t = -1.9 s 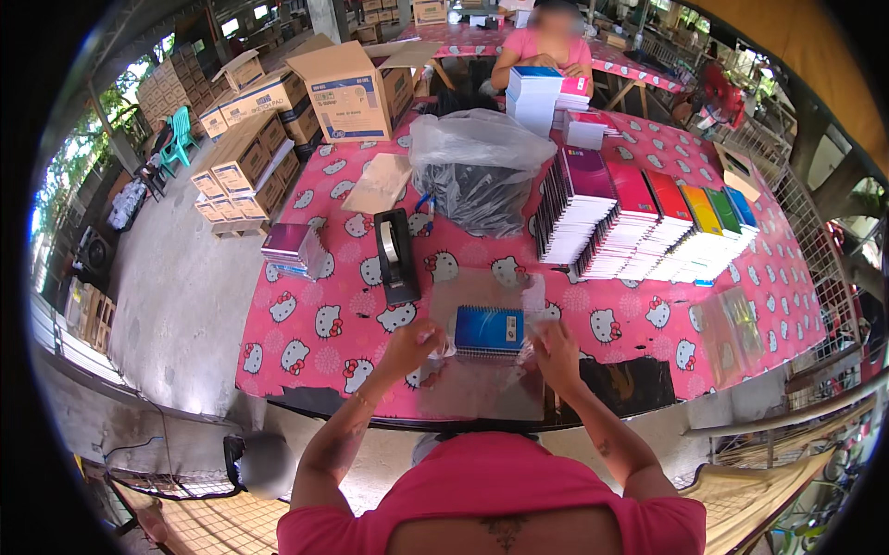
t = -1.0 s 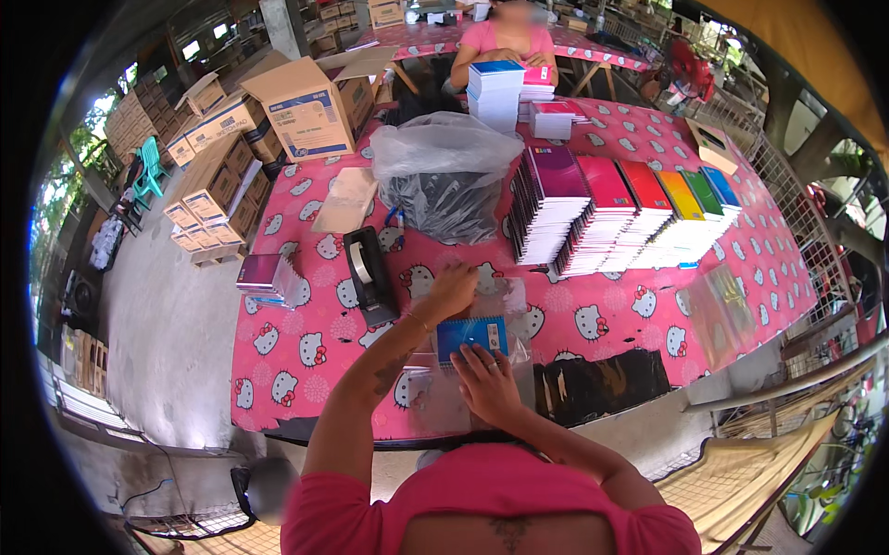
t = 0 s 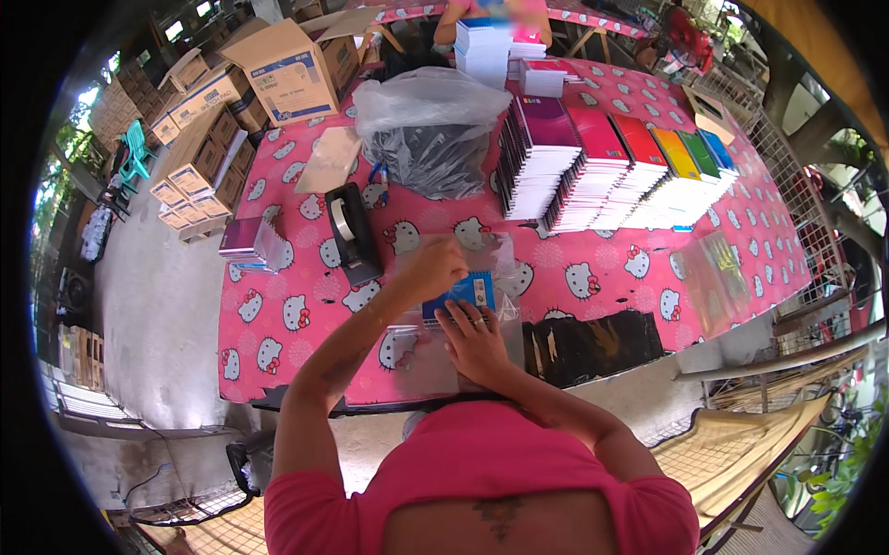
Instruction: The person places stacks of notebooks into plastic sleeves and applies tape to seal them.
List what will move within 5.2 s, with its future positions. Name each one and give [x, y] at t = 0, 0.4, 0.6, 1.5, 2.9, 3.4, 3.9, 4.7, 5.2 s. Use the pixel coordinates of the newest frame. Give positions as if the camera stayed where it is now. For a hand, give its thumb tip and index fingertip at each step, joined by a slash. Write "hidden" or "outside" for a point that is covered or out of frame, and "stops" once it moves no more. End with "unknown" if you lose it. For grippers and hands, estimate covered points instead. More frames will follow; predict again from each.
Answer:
stack of small spiral notebooks: [461, 298] [458, 296] [459, 296] [463, 296] [441, 279] [445, 286] [434, 289] [435, 277] [436, 285]
clear plastic sleeve: [458, 297] [453, 301] [455, 302] [457, 298] [441, 279] [445, 286] [434, 289] [435, 273] [436, 278]
left hand: [460, 275]/[462, 263] [463, 304]/[464, 292] [462, 308]/[462, 292] [352, 264]/[359, 262] [409, 291]/[409, 264] [376, 233]/[369, 228] [357, 263]/[359, 262] [406, 263]/[412, 257] [431, 247]/[419, 213]
right hand: [451, 344]/[443, 313] [453, 341]/[448, 308] [466, 329]/[467, 293] [476, 327]/[474, 306] [467, 228]/[461, 229] [440, 246]/[435, 231] [417, 294]/[420, 278] [465, 269]/[465, 232] [449, 282]/[438, 257]

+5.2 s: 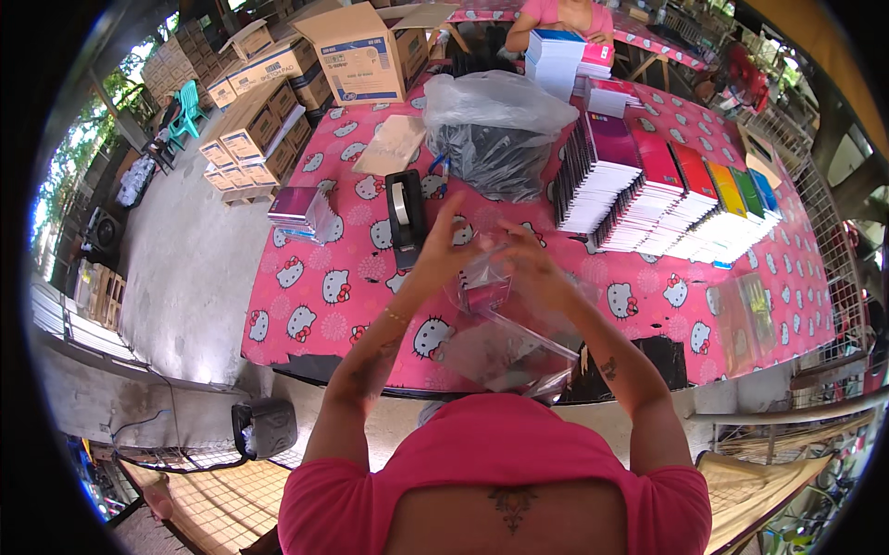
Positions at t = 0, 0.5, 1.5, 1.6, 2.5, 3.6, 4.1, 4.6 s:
stack of small spiral notebooks: [485, 280] [485, 283] [487, 284] [485, 286] [485, 278] [495, 279] [500, 223] [524, 281]
clear plastic sleeve: [485, 275] [485, 277] [487, 279] [485, 281] [485, 277] [494, 279] [503, 224] [524, 276]
left hand: [485, 243]/[478, 209] [480, 277]/[481, 250] [480, 291]/[486, 271] [479, 284]/[486, 264] [403, 244]/[400, 246] [503, 267]/[493, 236] [495, 254]/[467, 226] [500, 269]/[495, 243]
right hand: [499, 280]/[490, 254] [495, 280]/[487, 243] [503, 289]/[496, 272] [503, 286]/[496, 270] [494, 266]/[501, 244] [502, 264]/[510, 248] [517, 293]/[516, 270] [539, 283]/[538, 249]

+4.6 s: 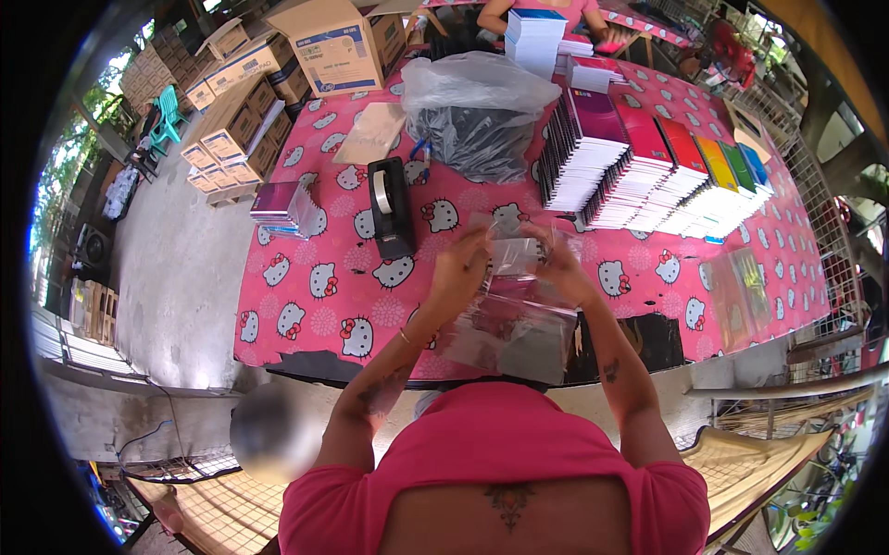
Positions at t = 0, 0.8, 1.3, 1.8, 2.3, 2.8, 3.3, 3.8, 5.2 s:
left hand: [488, 252]/[482, 226] [385, 251]/[384, 248] [476, 243]/[488, 238] [522, 245]/[529, 214] [512, 253]/[520, 224] [501, 244]/[509, 231] [500, 279]/[512, 254] [509, 252]/[511, 223] [510, 235]/[505, 226]
right hand: [529, 264]/[526, 230] [497, 271]/[502, 245] [519, 262]/[533, 229] [516, 295]/[511, 268] [519, 242]/[515, 220] [524, 243]/[521, 233] [523, 281]/[518, 252] [524, 265]/[533, 235] [519, 252]/[528, 230]

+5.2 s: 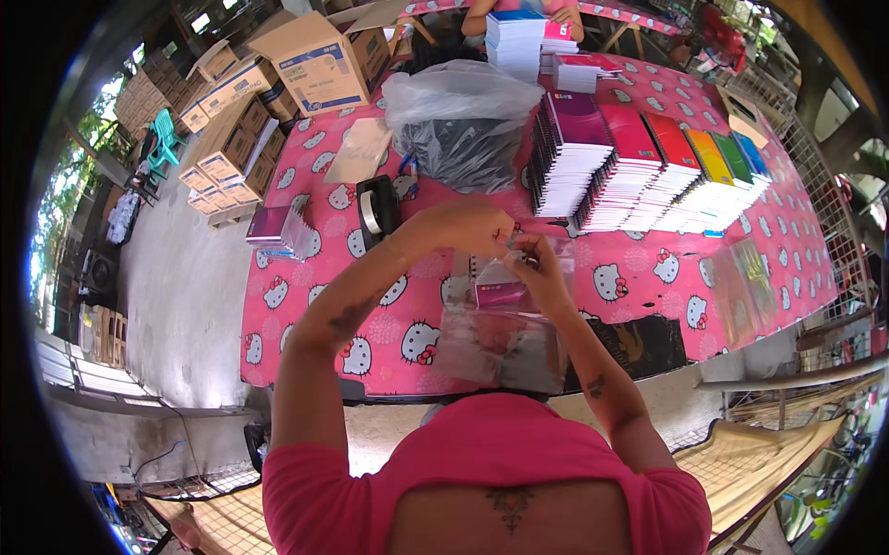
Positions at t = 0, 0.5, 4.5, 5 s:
stack of small spiral notebooks: [501, 282] [502, 284] [375, 200] [375, 200]
clear plastic sleeve: [501, 277] [502, 281] [375, 200] [375, 200]
left hand: [495, 249]/[490, 239] [514, 255]/[508, 222] unknown

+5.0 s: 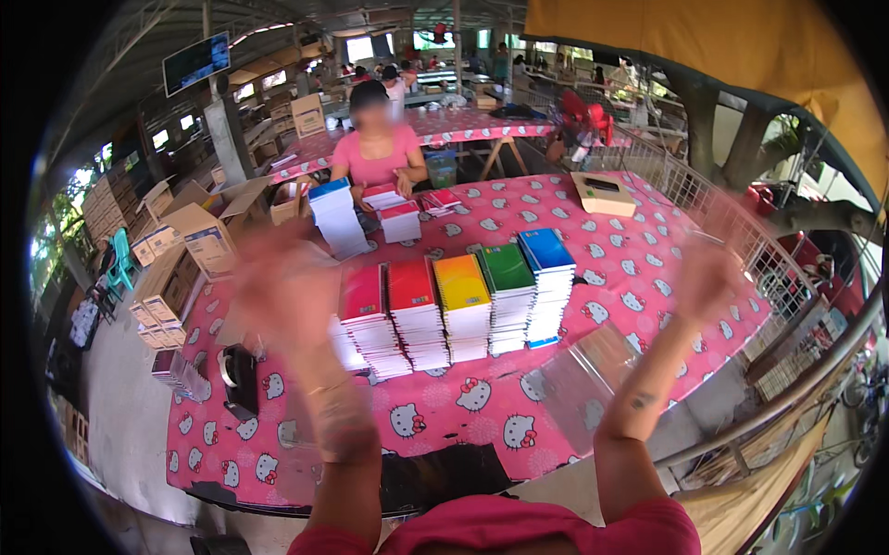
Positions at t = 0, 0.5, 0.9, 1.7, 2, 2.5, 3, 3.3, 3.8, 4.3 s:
green spiral notebook: [506, 268] [505, 267] [461, 442] [449, 442] [443, 442] hidden hidden hidden hidden hidden
blue spiral notebook: [546, 250] [554, 274] [482, 409] [482, 409] [482, 409] hidden hidden hidden hidden hidden
red spiral notebook: [410, 284] [410, 284] [410, 284] [465, 429] [460, 429] hidden hidden hidden hidden hidden
blue spiral notebook: hidden [541, 253] [541, 253] [541, 253] [533, 256] [489, 426] stops
yellow spiral notebook: hidden hidden hidden [457, 282] [456, 281] [470, 440] [463, 435] [463, 435] hidden hidden
pink spiral notebook: [361, 293] [361, 293] [361, 293] [361, 293] [361, 293] [361, 293] [408, 335] [469, 390] [482, 429] [489, 428]
purple spiral notebook: [318, 292] [318, 292] [318, 292] [318, 292] [318, 292] [318, 292] [318, 292] [320, 292] [445, 419] [456, 439]
left hand: [416, 228]/[399, 186] [474, 266]/[478, 248] [484, 399]/[466, 394] [465, 431]/[463, 413] [463, 310]/[463, 289] [482, 394]/[470, 387] [414, 372]/[416, 341] [337, 320]/[333, 298] [433, 378]/[427, 388] [455, 420]/[439, 415]
right hand: [758, 297]/[766, 246] [565, 313]/[561, 308] [492, 380]/[490, 357] [532, 346]/[519, 319] [568, 281]/[560, 262] [502, 388]/[492, 380] [424, 340]/[416, 314] [488, 379]/[479, 360] [496, 404]/[505, 385] [492, 434]/[505, 416]

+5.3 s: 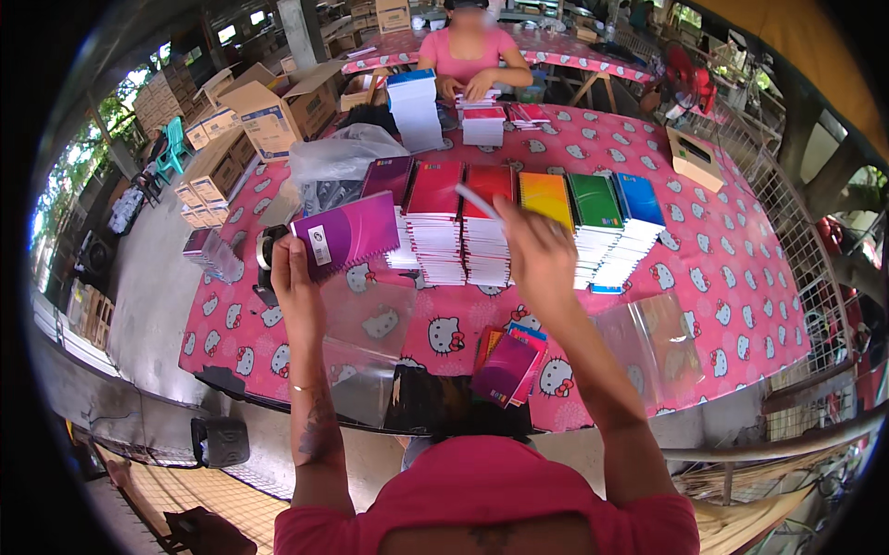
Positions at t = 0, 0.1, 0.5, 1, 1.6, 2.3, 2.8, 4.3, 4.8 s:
clear plastic sleeve: [365, 316] [365, 316] [365, 316] [365, 316] [365, 316] [365, 316] [365, 316] [345, 322] [354, 319]
stack of assorted spiral notebooks: [507, 366] [507, 366] [511, 365] [446, 356] [339, 345] [338, 346] [342, 339] [346, 330] [350, 328]
red spiral notebook: [481, 203] [511, 274] [533, 364] hidden hidden hidden hidden hidden hidden
purple spiral notebook: [346, 234] [375, 241] [504, 366] [457, 356] hidden hidden hidden hidden hidden
left hand: [297, 240]/[311, 241] [340, 265]/[351, 258] [492, 373]/[487, 346] [421, 394]/[427, 363] [344, 370]/[333, 326] [333, 368]/[331, 322] [336, 341]/[325, 314] [312, 331]/[318, 329] [357, 284]/[360, 281]
right hand: [510, 246]/[497, 215] [515, 326]/[504, 297] [541, 367]/[546, 359] [464, 346]/[458, 347] [335, 370]/[364, 320] [343, 370]/[361, 329] [364, 360]/[387, 318] [374, 356]/[383, 343] [335, 368]/[343, 341]

